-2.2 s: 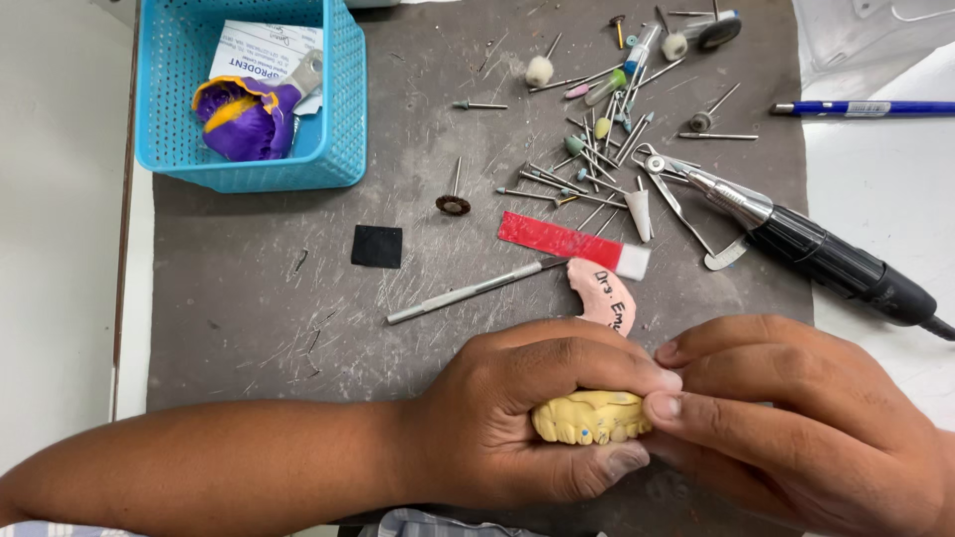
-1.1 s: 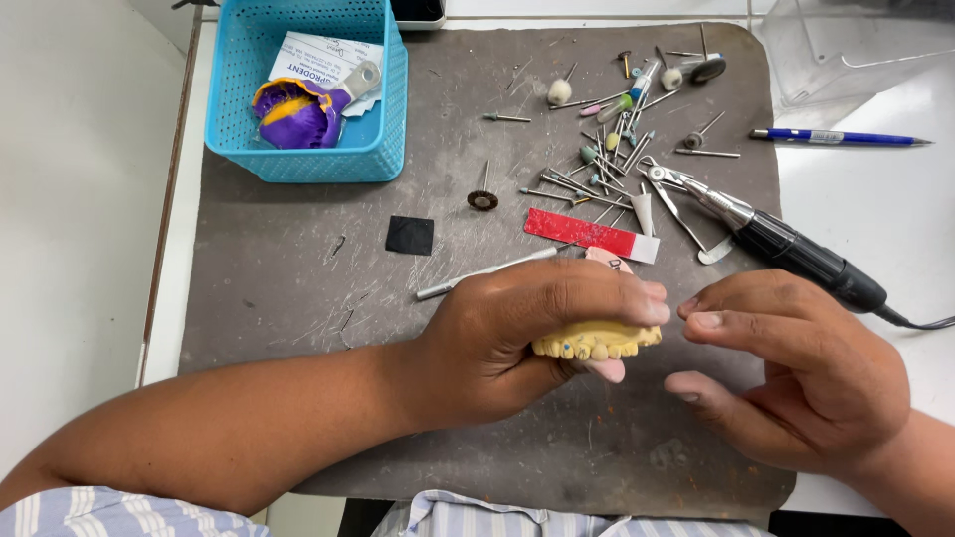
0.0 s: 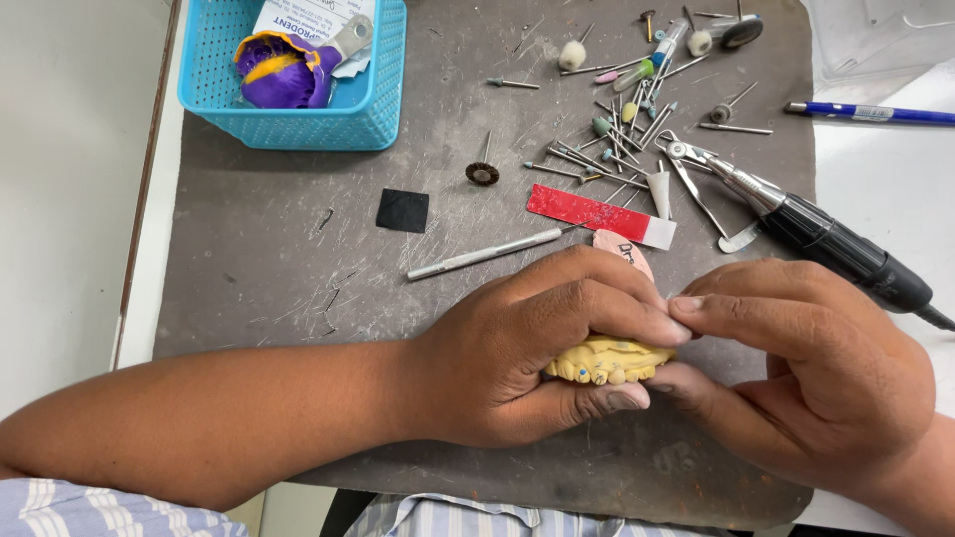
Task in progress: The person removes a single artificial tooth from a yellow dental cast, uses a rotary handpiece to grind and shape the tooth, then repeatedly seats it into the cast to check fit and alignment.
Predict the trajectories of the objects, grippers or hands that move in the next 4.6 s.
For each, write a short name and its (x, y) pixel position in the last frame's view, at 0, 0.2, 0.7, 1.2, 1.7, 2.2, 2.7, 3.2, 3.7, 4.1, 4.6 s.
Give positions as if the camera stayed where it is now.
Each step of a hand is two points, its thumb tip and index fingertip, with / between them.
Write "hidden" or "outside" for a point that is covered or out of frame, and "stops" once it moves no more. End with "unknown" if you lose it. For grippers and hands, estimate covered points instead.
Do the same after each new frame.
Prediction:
yellow dental cast: (607, 361) (609, 360) (621, 341) (619, 330) (621, 336) (627, 345) (627, 346) (626, 343) (620, 335) (618, 345) (616, 353)
small ivory artificial tooth: (616, 376) (618, 372) (633, 339) (632, 322) (632, 322) (632, 329) (633, 330) (632, 333) (626, 349) (627, 362) (622, 370)
left hand: (639, 417)/(652, 349) (637, 414)/(652, 349) (609, 391)/(656, 313) (613, 383)/(654, 277) (618, 392)/(660, 282) (618, 413)/(659, 284) (612, 412)/(660, 284) (614, 404)/(663, 283) (628, 389)/(650, 295) (634, 395)/(642, 306) (632, 400)/(641, 317)
right hand: (659, 375)/(699, 298) (658, 374)/(701, 296) (671, 365)/(698, 287) (668, 356)/(683, 303) (674, 355)/(685, 303) (678, 355)/(693, 306) (679, 353)/(691, 306) (677, 356)/(694, 307) (662, 362)/(696, 301) stops

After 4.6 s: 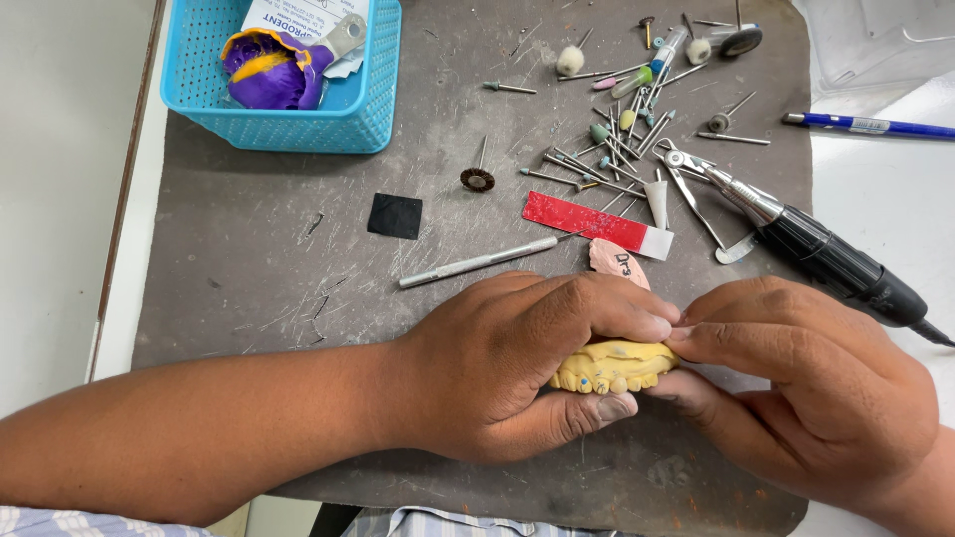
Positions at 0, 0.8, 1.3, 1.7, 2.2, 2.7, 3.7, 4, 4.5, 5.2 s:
yellow dental cast: (612, 367) (611, 352) (629, 360) (629, 367) (627, 372) (578, 327) (614, 331) stops
small ivory artificial tooth: (618, 385) (618, 357) (629, 309) (635, 317) (636, 329) (585, 320) (626, 345) (626, 344) (628, 348) (633, 366)
left hand: (628, 417)/(638, 333) (610, 398)/(639, 329) (588, 329)/(651, 318) (584, 350)/(648, 327) (580, 366)/(652, 324) (618, 432)/(622, 272) (619, 392)/(583, 323) (616, 394)/(586, 327) (614, 395)/(591, 330) (631, 423)/(599, 344)
right hand: (655, 380)/(687, 327) (652, 396)/(684, 330) (683, 341)/(703, 312) (680, 350)/(706, 319) (677, 361)/(703, 325) (663, 358)/(669, 280) (662, 343)/(641, 279) (660, 344)/(640, 279) (668, 341)/(642, 278) (630, 395)/(642, 345)

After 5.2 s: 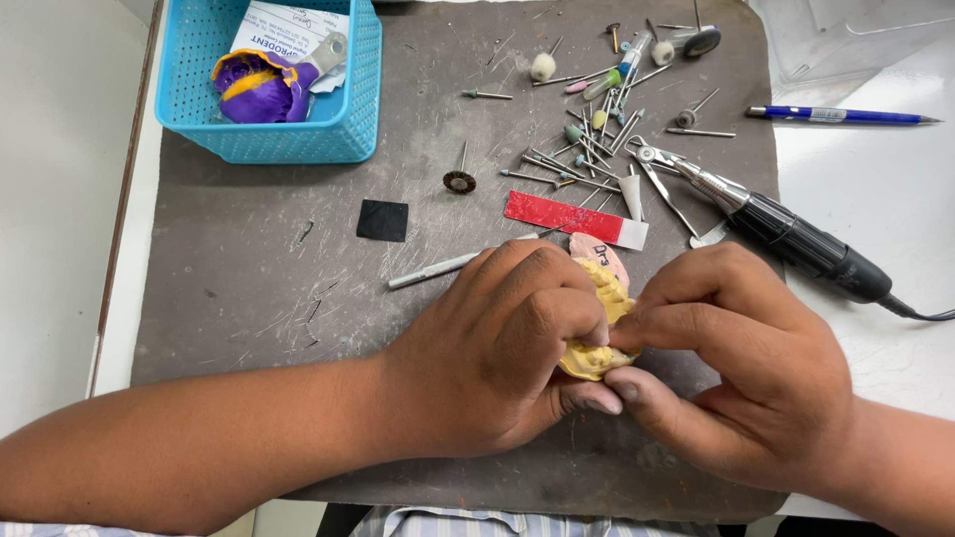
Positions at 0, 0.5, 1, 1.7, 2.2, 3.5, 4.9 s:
yellow dental cast: (600, 321) (598, 298) (528, 229) (516, 258) stops
small ivory artificial tooth: (618, 352) (658, 306) (658, 238) (603, 288) (573, 301) (627, 411) (631, 426)
black and silver rotary handpiece: (776, 227) (776, 227) (776, 227) (776, 227) (776, 227) (709, 373) (675, 386)
left hand: (618, 407)/(581, 329) (597, 374)/(582, 303) (527, 287)/(510, 245) (579, 301)/(598, 276) (558, 316)/(565, 290) (607, 418)/(615, 402) (617, 424)/(619, 428)
right hand: (618, 382)/(626, 332) (658, 324)/(655, 290) (657, 256)/(664, 226) (608, 283)/(615, 275) (634, 277)/(639, 247) (608, 424)/(719, 363) (604, 437)/(694, 365)

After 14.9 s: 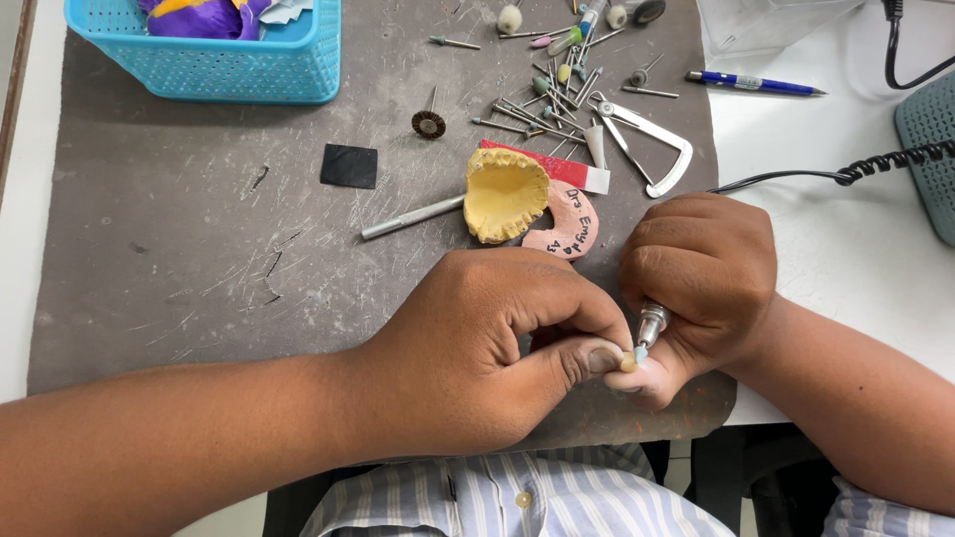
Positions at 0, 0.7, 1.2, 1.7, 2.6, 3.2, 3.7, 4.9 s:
small ivory artificial tooth: (628, 362) (627, 363) (629, 361) (629, 358) (620, 320) (604, 287) (607, 289) (612, 304)
black and silver rotary handpiece: (654, 318) (654, 319) (656, 318) (657, 318) (683, 295) (705, 323) (700, 317) (717, 333)
left hand: (617, 361)/(618, 364) (614, 361)/(615, 363) (615, 359)/(616, 362) (614, 359)/(615, 362) (604, 326)/(606, 313) (595, 295)/(590, 276) (592, 307)/(590, 275) (598, 335)/(592, 307)
right hand: (596, 375)/(656, 299) (597, 374)/(655, 300) (597, 374)/(655, 300) (598, 375)/(653, 299) (599, 326)/(667, 291) (598, 307)/(627, 269) (610, 306)/(632, 268) (621, 319)/(641, 278)

